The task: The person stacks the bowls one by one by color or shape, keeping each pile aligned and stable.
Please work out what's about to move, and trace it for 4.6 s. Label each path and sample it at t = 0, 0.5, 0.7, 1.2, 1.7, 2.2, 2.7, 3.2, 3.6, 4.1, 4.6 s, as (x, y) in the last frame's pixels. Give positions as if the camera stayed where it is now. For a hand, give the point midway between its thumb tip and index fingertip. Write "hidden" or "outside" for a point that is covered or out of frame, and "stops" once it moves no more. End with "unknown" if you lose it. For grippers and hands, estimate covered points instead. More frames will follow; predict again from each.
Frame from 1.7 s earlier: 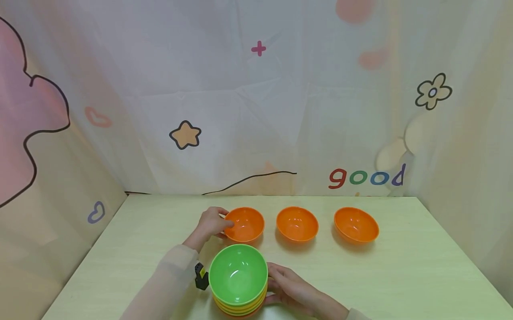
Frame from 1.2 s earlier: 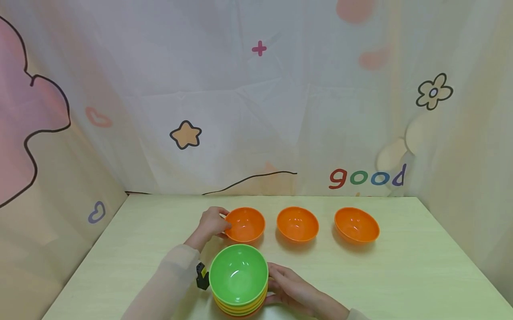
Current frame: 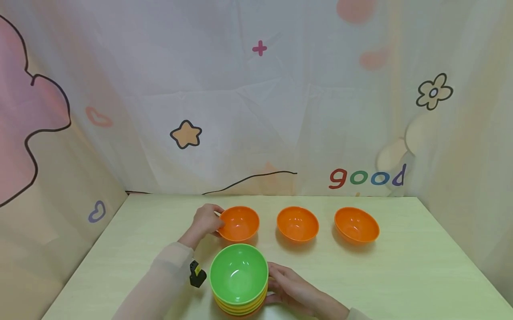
orange plastic bowl: (239, 224) (234, 221) (233, 219) (232, 217) (232, 216) (237, 224) (237, 236) (239, 252) (238, 259) (238, 264) (238, 267)
left hand: (227, 216) (224, 212) (223, 210) (222, 205) (222, 203) (227, 207) (231, 216) (232, 229) (231, 235) (232, 238) (232, 240)

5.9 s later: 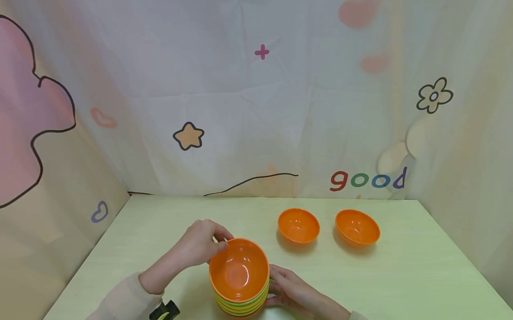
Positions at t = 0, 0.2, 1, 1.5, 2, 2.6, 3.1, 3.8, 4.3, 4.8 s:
left hand: (233, 239) (234, 240) (235, 242) (234, 241) (231, 235) (226, 234) (219, 240) (220, 250) (222, 255) (225, 256)

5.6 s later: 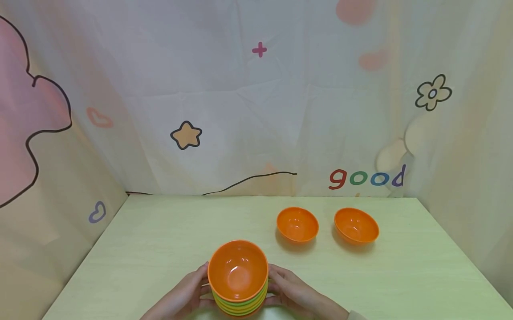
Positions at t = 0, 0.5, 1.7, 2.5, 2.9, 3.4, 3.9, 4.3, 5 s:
right hand: (261, 259) (262, 259) (273, 245) (289, 235) (303, 225) (314, 215) (329, 207) (339, 205) (349, 207)

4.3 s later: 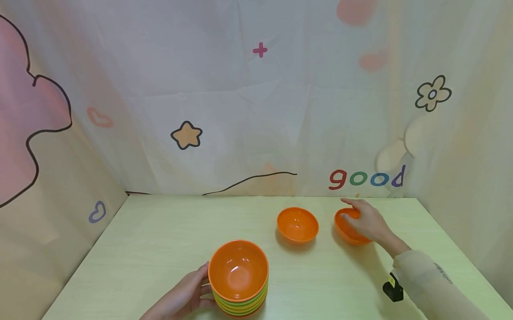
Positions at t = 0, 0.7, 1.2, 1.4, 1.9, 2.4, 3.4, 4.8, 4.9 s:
right hand: (339, 205) (349, 207) (353, 209) (356, 210) (360, 215) (362, 219) stops

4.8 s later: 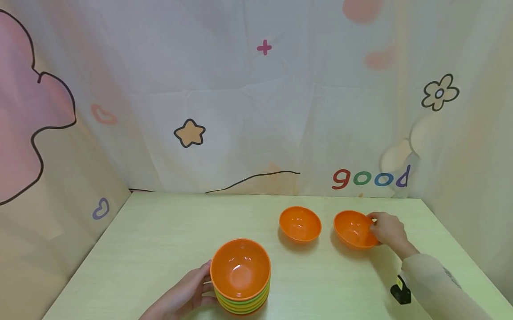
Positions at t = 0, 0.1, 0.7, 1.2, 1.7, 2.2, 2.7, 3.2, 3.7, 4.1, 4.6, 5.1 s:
orange plastic bowl: (356, 229) (355, 229) (348, 242) (340, 254) (329, 258) (316, 252) (306, 245) (293, 240) (274, 245) (258, 250) (248, 257) (244, 263)
right hand: (366, 220) (364, 220) (353, 227) (342, 236) (331, 238) (319, 231) (309, 222) (297, 217) (280, 220) (265, 222) (256, 228) (253, 231)

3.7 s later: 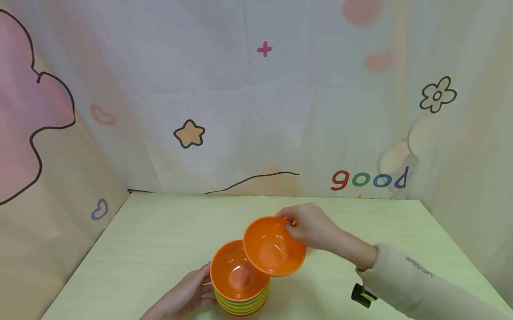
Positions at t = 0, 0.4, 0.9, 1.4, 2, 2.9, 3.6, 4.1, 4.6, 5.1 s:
orange plastic bowl: (274, 246) (258, 251) (247, 258) (244, 264) (242, 266) stops
right hand: (280, 221) (265, 223) (256, 229) (253, 232) (251, 233) (250, 236) (250, 236) (251, 237) (250, 231) (256, 219)

